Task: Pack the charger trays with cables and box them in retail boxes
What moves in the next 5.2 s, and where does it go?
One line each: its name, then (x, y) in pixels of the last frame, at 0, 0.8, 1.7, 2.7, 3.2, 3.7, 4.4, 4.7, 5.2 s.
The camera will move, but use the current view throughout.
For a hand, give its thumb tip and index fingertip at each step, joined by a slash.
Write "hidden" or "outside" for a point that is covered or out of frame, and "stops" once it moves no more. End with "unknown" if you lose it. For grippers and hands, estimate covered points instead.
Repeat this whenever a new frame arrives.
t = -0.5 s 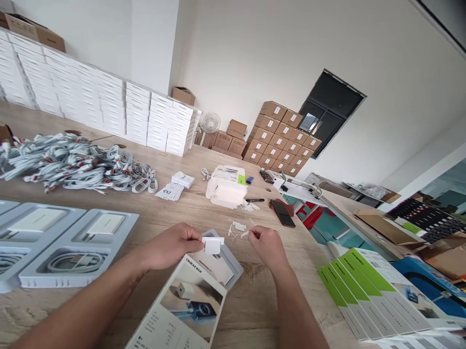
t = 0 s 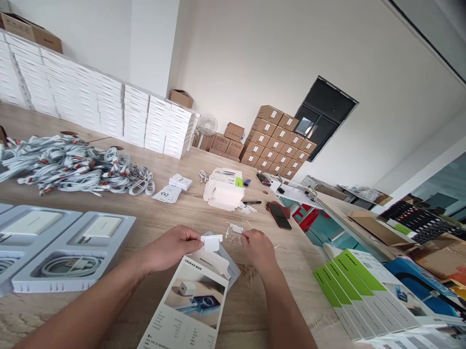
white printed retail charger box: (189, 308) (197, 309) (199, 295) (206, 287) (201, 285) (206, 279) (209, 276) (211, 273) (210, 281)
left hand: (205, 245)/(195, 255) (208, 245)/(199, 256) (210, 231)/(199, 246) (216, 233)/(210, 247) (218, 237)/(216, 247) (216, 231)/(218, 236) (222, 238)/(223, 236) (220, 237)/(217, 234) (220, 254)/(218, 250)
right hand: (247, 236)/(240, 239) (220, 243)/(216, 241) (218, 257)/(222, 257) (222, 257)/(226, 255) (221, 266)/(226, 255) (217, 259)/(223, 251) (226, 257)/(227, 246) (231, 255)/(233, 236) (229, 273)/(225, 256)

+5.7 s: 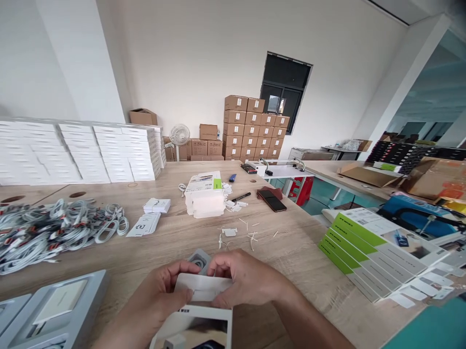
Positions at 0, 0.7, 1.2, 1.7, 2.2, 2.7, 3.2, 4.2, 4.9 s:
white printed retail charger box: (195, 329) (196, 329) (194, 328) (196, 318) (194, 312) (197, 304) (199, 286) (194, 301) (198, 302)
left hand: (198, 291)/(203, 276) (194, 282)/(204, 265) (195, 277)/(197, 262) (193, 269)/(191, 259) (187, 270)/(190, 256) (179, 278)/(185, 239) (172, 253)/(162, 229) (177, 262)/(170, 241) (178, 275)/(185, 260)
right hand: (217, 308)/(208, 285) (198, 306)/(201, 281) (196, 295)/(199, 279) (215, 263)/(210, 261) (217, 244)/(209, 261) (215, 255)/(210, 251) (225, 237)/(222, 224) (217, 255)/(213, 259) (211, 267)/(217, 259)

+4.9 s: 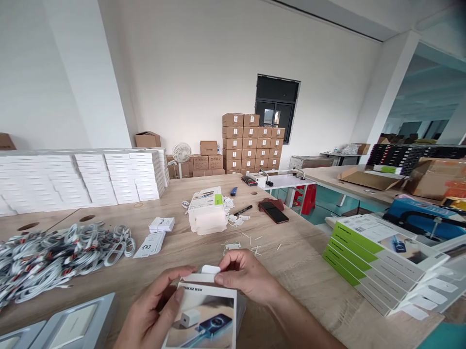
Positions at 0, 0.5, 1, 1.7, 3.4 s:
white printed retail charger box: (204, 318) (204, 320) (203, 322) (196, 325) (200, 324)
small white hang tab: (210, 270) (209, 276) (208, 281) (202, 287) (212, 287)
left hand: (185, 291)/(191, 277) (184, 292)/(189, 280) (182, 297)/(191, 291) (176, 297)/(182, 298) (183, 291)/(186, 283)
right hand: (215, 282)/(221, 275) (214, 286)/(220, 278) (212, 293)/(219, 284) (206, 293)/(209, 294) (222, 258)/(212, 282)

